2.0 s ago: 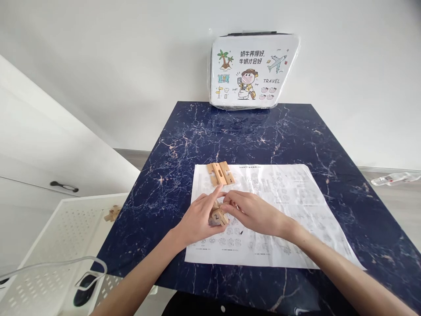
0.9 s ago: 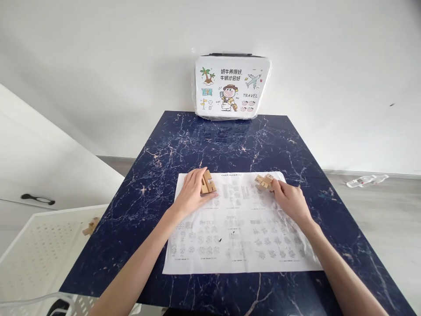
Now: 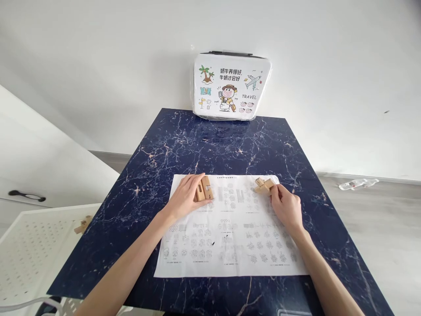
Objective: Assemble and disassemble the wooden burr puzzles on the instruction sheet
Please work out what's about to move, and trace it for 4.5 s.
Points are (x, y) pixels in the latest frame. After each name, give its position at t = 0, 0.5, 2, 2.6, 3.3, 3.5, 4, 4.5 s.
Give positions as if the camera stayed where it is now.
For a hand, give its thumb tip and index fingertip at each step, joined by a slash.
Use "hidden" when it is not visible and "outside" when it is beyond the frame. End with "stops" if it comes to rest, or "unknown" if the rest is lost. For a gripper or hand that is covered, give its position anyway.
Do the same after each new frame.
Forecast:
notched wooden puzzle piece: (208, 187) (211, 191) (223, 207) (231, 198) (227, 217) (228, 220) (228, 225) (227, 225)
slotted wooden puzzle piece: (201, 190) (203, 193) (213, 206) (213, 207) (213, 202) (216, 206) (217, 214) (215, 214)
left hand: (212, 201)/(207, 174) (214, 204)/(211, 178) (209, 225)/(213, 187) (215, 225)/(216, 190) (214, 223)/(211, 185) (215, 229)/(215, 187) (213, 235)/(220, 195) (212, 239)/(220, 197)
right hand: (274, 188)/(273, 199) (279, 185)/(274, 193) (224, 219)/(223, 194) (234, 211)/(236, 186) (230, 219)/(224, 220) (229, 222)/(225, 226) (231, 228)/(223, 232) (230, 224)/(226, 231)

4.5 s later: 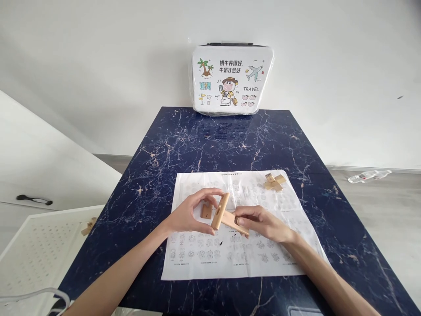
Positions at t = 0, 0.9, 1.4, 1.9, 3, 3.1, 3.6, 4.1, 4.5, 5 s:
notched wooden puzzle piece: (234, 222) (234, 215) (232, 217) (229, 209) (230, 215) (229, 214) (228, 217) (222, 214) stops
right hand: (237, 222)/(232, 229) (234, 213)/(232, 221) (234, 214)/(230, 221) (237, 209)/(242, 221) (237, 217)/(239, 230) (237, 216)/(239, 228) (235, 218)/(237, 231) stops

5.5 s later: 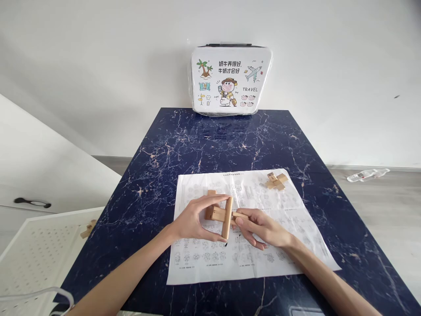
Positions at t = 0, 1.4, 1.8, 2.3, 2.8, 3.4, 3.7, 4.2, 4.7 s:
notched wooden puzzle piece: (224, 216) (218, 188) (216, 187) (214, 202) (226, 208) (229, 212) stops
slotted wooden puzzle piece: (228, 218) (210, 187) (209, 186) (207, 195) (221, 207) (218, 215) stops
notched wooden puzzle piece: (210, 209) (210, 209) (215, 211) (228, 218) (248, 196) (243, 206) (241, 205) (242, 207) (242, 209)
left hand: (225, 245)/(231, 197) (204, 188)/(207, 197) (203, 186)/(204, 197) (203, 188)/(209, 199) (215, 206)/(213, 215) (219, 217)/(222, 220) (218, 216)/(221, 218) (219, 217)/(222, 218) (219, 217)/(220, 221)
right hand: (236, 220)/(237, 232) (229, 227)/(222, 214) (222, 236)/(212, 217) (224, 229)/(218, 204) (251, 205)/(243, 186) (248, 229)/(241, 192) (245, 227)/(240, 189) (245, 232)/(241, 191) (243, 231)/(238, 192)

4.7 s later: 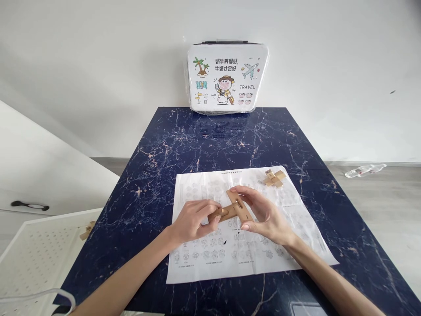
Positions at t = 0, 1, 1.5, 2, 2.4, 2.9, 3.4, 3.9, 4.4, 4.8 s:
slotted wooden puzzle piece: (216, 213) (215, 212) (215, 212) (216, 214) (217, 211) (222, 210) (221, 209) (228, 207) stops
notched wooden puzzle piece: (239, 206) (239, 207) (239, 208) (240, 210) (237, 212) (232, 213) (224, 209) stops
left hand: (217, 215)/(218, 219) (218, 215)/(221, 216) (217, 214)/(216, 219) (216, 215)/(215, 221) (219, 216)/(220, 218) (222, 215)/(225, 214) (217, 204)/(220, 214) (216, 200)/(226, 194) (220, 210)/(227, 193) (223, 229)/(228, 194)
right hand: (241, 228)/(236, 190) (242, 230)/(234, 191) (242, 231)/(233, 193) (243, 232)/(234, 193) (239, 238)/(230, 195) (230, 235)/(231, 193) (243, 214)/(226, 200) (235, 210)/(233, 211) (237, 208)/(236, 211) (234, 211)/(234, 213)

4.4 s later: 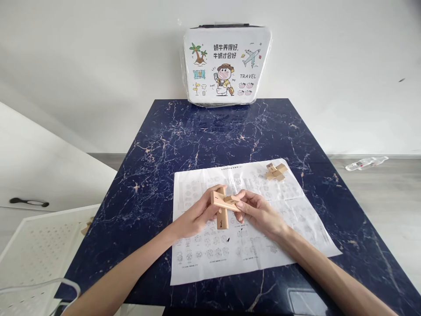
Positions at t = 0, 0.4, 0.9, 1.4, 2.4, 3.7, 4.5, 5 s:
notched wooden puzzle piece: (222, 213) (224, 216) (219, 220) (242, 179) (258, 167) stops
slotted wooden puzzle piece: (231, 200) (229, 202) (222, 213) (237, 178) (252, 171) stops
notched wooden puzzle piece: (222, 203) (220, 205) (215, 215) (239, 182) (268, 167) stops
left hand: (219, 205)/(226, 188) (222, 224)/(227, 189) (226, 250)/(229, 198) (215, 194)/(215, 178) (216, 193)/(217, 191) (217, 202)/(221, 202) stops
right hand: (236, 203)/(235, 206) (232, 206)/(233, 208) (230, 218)/(231, 217) (245, 189)/(244, 200) (231, 213)/(229, 214) (238, 204)/(234, 206) stops

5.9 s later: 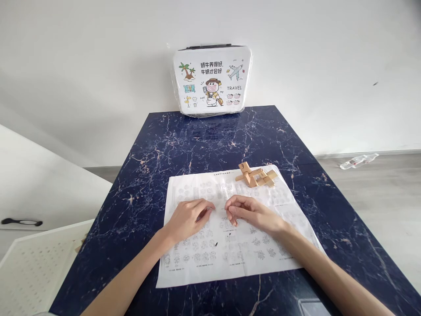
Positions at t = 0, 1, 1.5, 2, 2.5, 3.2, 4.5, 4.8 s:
assembled wooden burr puzzle: (267, 178) (267, 178) (267, 178) (267, 178) (267, 177) (255, 184) (217, 212) (218, 212)
left hand: (211, 210)/(215, 210) (210, 210)/(214, 211) (210, 210)/(214, 211) (211, 210)/(215, 211) (210, 210)/(214, 211) (211, 211)/(215, 211) (224, 228)/(223, 204) (222, 220)/(222, 206)
right hand: (230, 210)/(226, 212) (271, 172)/(271, 198) (271, 172)/(277, 194) (270, 172)/(275, 193) (268, 173)/(273, 189) (248, 190)/(253, 213) (222, 225)/(230, 231) (223, 224)/(231, 230)

